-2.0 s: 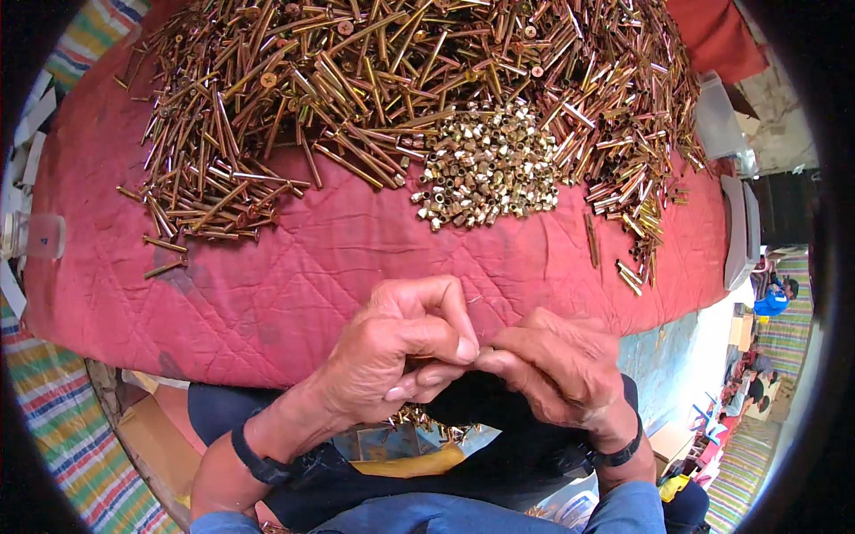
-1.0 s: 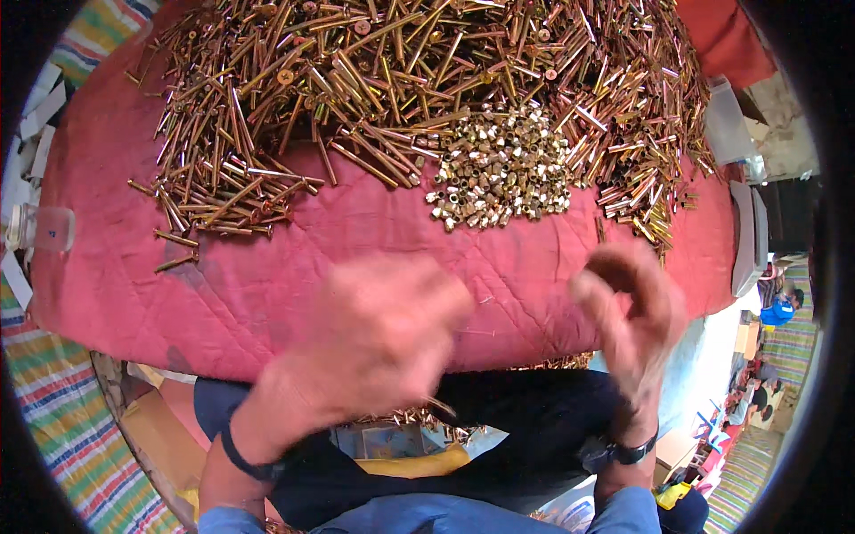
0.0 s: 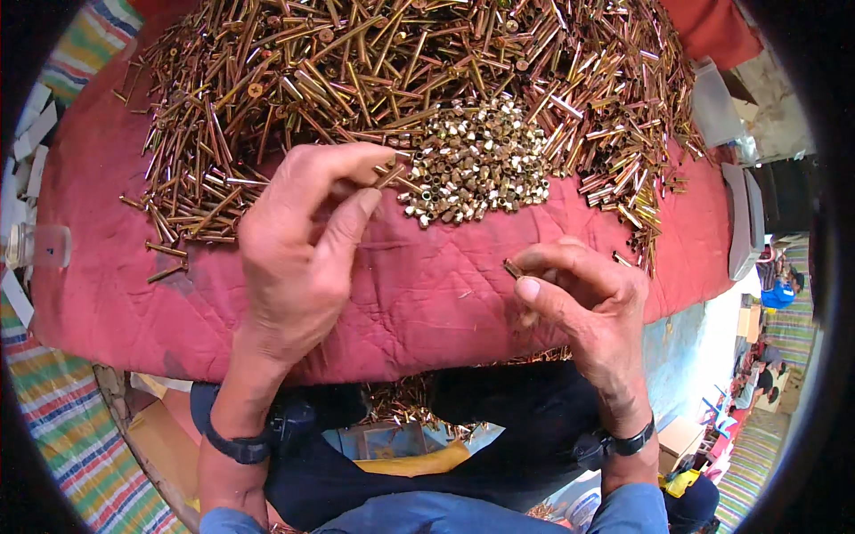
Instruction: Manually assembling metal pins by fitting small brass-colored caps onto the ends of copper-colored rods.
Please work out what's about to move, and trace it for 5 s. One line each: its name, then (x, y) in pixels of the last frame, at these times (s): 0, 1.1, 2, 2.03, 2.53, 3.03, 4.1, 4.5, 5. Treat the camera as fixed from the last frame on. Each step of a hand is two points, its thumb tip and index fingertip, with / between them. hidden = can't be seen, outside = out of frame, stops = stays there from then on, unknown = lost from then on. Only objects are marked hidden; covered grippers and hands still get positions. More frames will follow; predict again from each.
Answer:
long copper-colored screw: (389, 178) (420, 314) (440, 298) (440, 297) (414, 323) (459, 323) (445, 306) (452, 322) (461, 320)
copper-colored sleeve tube: (518, 274) (509, 320) (528, 282) (530, 276) (471, 312) hidden hidden hidden hidden
small brass cap: hidden hidden hidden hidden hidden hidden (519, 235) (522, 240) (515, 268)
left hand: (373, 202)/(391, 171) (433, 320)/(439, 297) (425, 299)/(427, 277) (425, 296)/(428, 274) (420, 285)/(449, 289) (440, 314)/(471, 317) (434, 307)/(432, 302) (438, 316)/(431, 316) (446, 314)/(430, 316)
right hand: (524, 287)/(518, 271) (506, 330)/(501, 304) (529, 295)/(540, 248) (540, 284)/(562, 236) (488, 325)/(498, 287) (519, 227)/(527, 202) (535, 275)/(534, 249) (537, 268)/(536, 248) (522, 278)/(514, 266)

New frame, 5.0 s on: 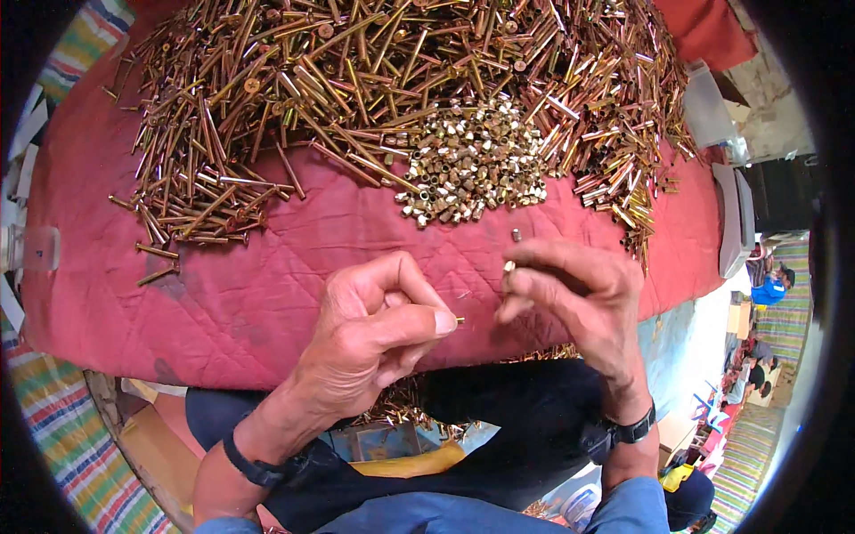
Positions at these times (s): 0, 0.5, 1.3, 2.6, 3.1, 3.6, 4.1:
long copper-colored screw: (458, 320) (456, 320) (462, 324) (462, 340) (464, 328) stops
small brass cap: (509, 267) (480, 320) (500, 310) (470, 339) (476, 326) stops
left hand: (443, 315)/(426, 317) (445, 314)/(424, 316) (450, 319)/(432, 319) (458, 331)/(437, 331) (456, 319)/(437, 324) (459, 326)/(438, 328) (455, 320)/(432, 326)
right hand: (517, 278)/(508, 265) (488, 329)/(473, 307) (509, 314)/(489, 299) (478, 348)/(472, 326) (514, 323)/(497, 333) (477, 346)/(476, 319) (478, 344)/(488, 314)

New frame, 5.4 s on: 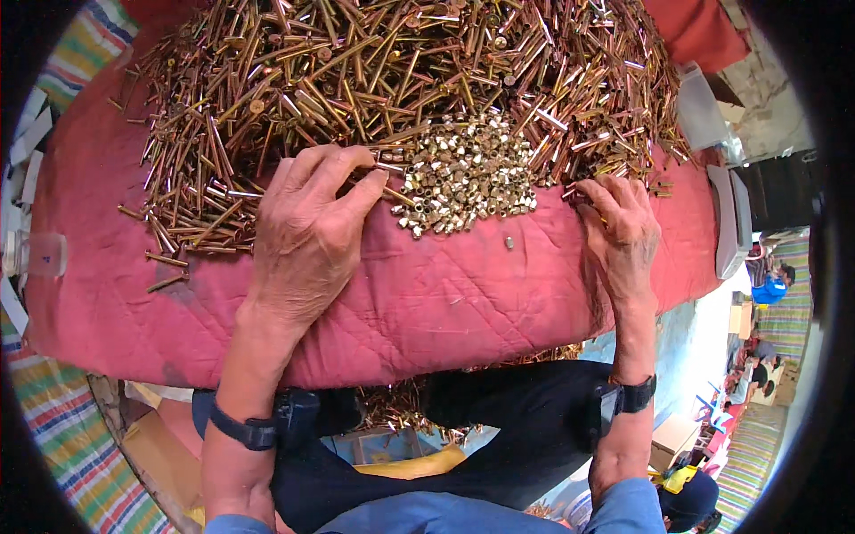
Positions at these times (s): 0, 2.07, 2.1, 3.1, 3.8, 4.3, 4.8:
small brass cap: (509, 243) (509, 243) (509, 243) (507, 259) (477, 334) (476, 341) (479, 329)
long copper-colored screw: (390, 192) (418, 327) (420, 327) (462, 320) (464, 334) (463, 342) (468, 331)
left hand: (358, 196)/(375, 176) (458, 303)/(467, 303) (450, 292)/(469, 298) (454, 313)/(437, 317) (455, 327)/(432, 320) (458, 338)/(438, 332) (460, 325)/(441, 324)
right hand: (592, 210)/(586, 186) (491, 332)/(485, 308) (484, 338)/(479, 311) (518, 276)/(518, 258) (485, 345)/(477, 319) (474, 346)/(480, 329) (496, 331)/(495, 350)

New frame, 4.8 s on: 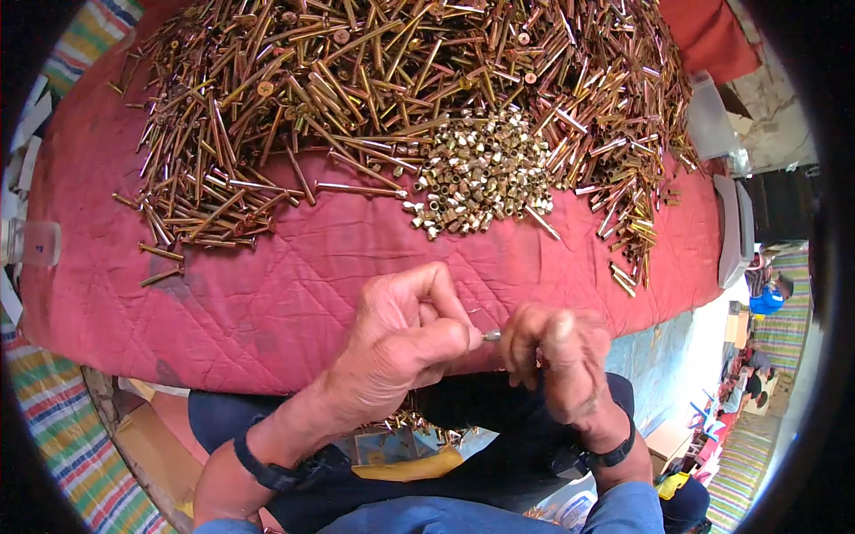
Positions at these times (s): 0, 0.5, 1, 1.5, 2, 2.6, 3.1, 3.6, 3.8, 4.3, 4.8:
long copper-colored screw: (481, 338) (475, 351) (469, 363) (464, 374) hidden hidden hidden hidden hidden hidden hidden
long copper-colored screw: (361, 190) (361, 190) (361, 190) (361, 190) (388, 203) (431, 339) hidden hidden hidden (458, 330) hidden
copper-colored sleeve tube: (542, 223) (542, 223) (542, 223) (542, 223) (537, 230) (495, 329) hidden hidden hidden hidden hidden
left hand: (473, 331)/(452, 329) (474, 341)/(450, 336) (473, 338)/(452, 335) (432, 335)/(440, 330) (365, 221)/(375, 210) (451, 324)/(461, 317) (460, 306)/(482, 330) (454, 320)/(455, 329) (444, 329)/(448, 335) (446, 325)/(448, 320) (458, 339)/(449, 341)
right hand: (508, 338)/(505, 356) (498, 355)/(494, 337) (489, 365)/(489, 336) (546, 269)/(556, 256) (538, 250)/(541, 228) (503, 342)/(501, 313) (550, 232)/(551, 217) (545, 230)/(550, 211) (549, 232)/(552, 213) (500, 331)/(493, 300) (482, 361)/(476, 333)

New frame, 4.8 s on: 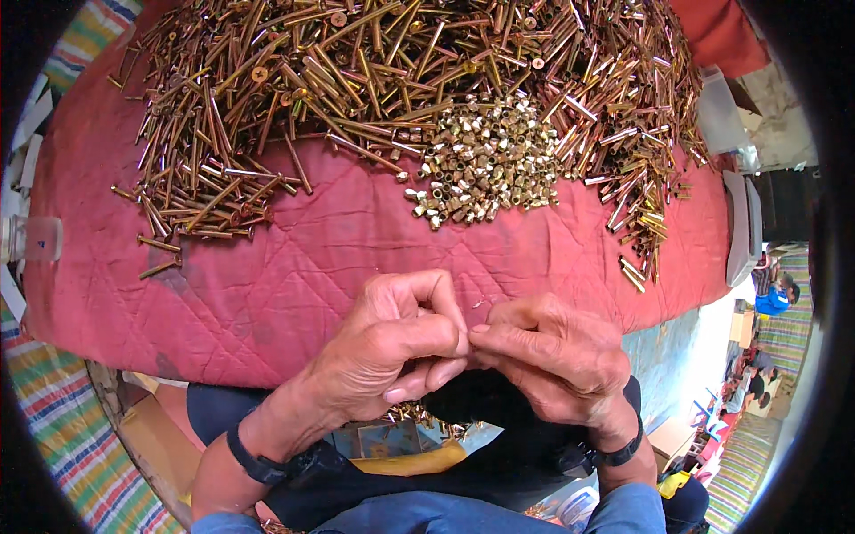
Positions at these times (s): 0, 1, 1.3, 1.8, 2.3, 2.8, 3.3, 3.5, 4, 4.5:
long copper-colored screw: hidden hidden (479, 350) (473, 347) (430, 371) hidden hidden hidden hidden hidden
small brass cap: (495, 323) (483, 354) (489, 348) (485, 345) (474, 373) hidden hidden hidden hidden hidden
long copper-colored screw: hidden hidden hidden hidden hidden hidden (402, 174) (429, 202) (473, 309) (417, 354)
copper-colored sleeve tube: hidden hidden hidden hidden hidden hidden (583, 172) (590, 207) (514, 304) hidden
left hand: (463, 334)/(453, 336) (471, 342)/(460, 343) (467, 342)/(459, 342) (465, 337)/(458, 339) (465, 343)/(460, 347) (360, 174)/(388, 156) (378, 186)/(387, 167) (432, 230)/(442, 204) (477, 321)/(491, 295) (430, 239)/(500, 306)
right hand: (487, 357)/(482, 328) (491, 370)/(491, 336) (490, 360)/(491, 332) (500, 365)/(509, 330) (485, 376)/(489, 359) (602, 193)/(600, 170) (599, 186)/(594, 165) (573, 215)/(577, 184) (526, 312)/(523, 286) (471, 393)/(450, 347)

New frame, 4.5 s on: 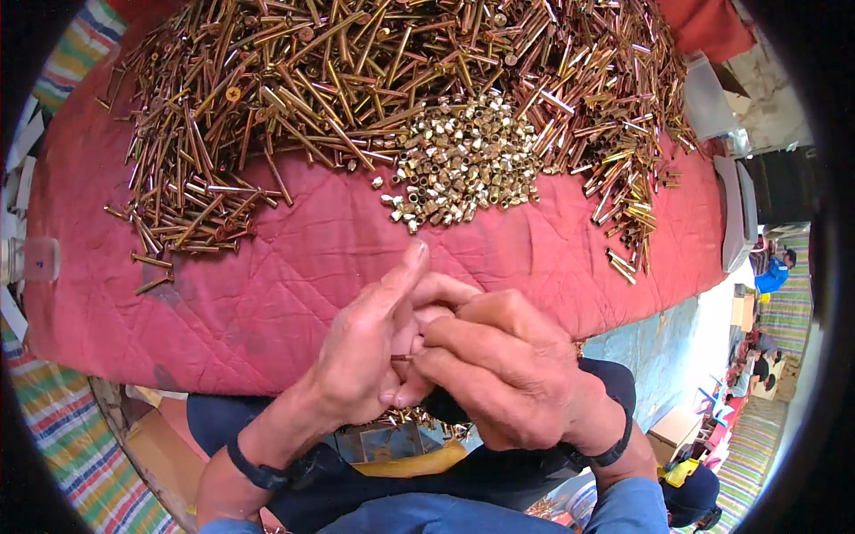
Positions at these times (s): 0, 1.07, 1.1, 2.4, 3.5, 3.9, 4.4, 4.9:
long copper-colored screw: (401, 358) hidden hidden (450, 343) (411, 363) hidden hidden hidden
small brass cap: hidden hidden hidden (463, 340) (450, 363) hidden hidden hidden
left hand: (407, 244)/(483, 306) (348, 243)/(378, 268) (353, 243)/(384, 268) (441, 341)/(431, 337) (442, 345)/(442, 336) (346, 332)/(369, 317) (236, 213)/(251, 182) (347, 214)/(362, 195)
right hand: (455, 395)/(430, 350) (437, 270)/(428, 240) (441, 271)/(432, 244) (463, 347)/(480, 347) (461, 372)/(467, 352) (618, 269)/(630, 245) (603, 230)/(604, 210) (592, 229)/(594, 210)

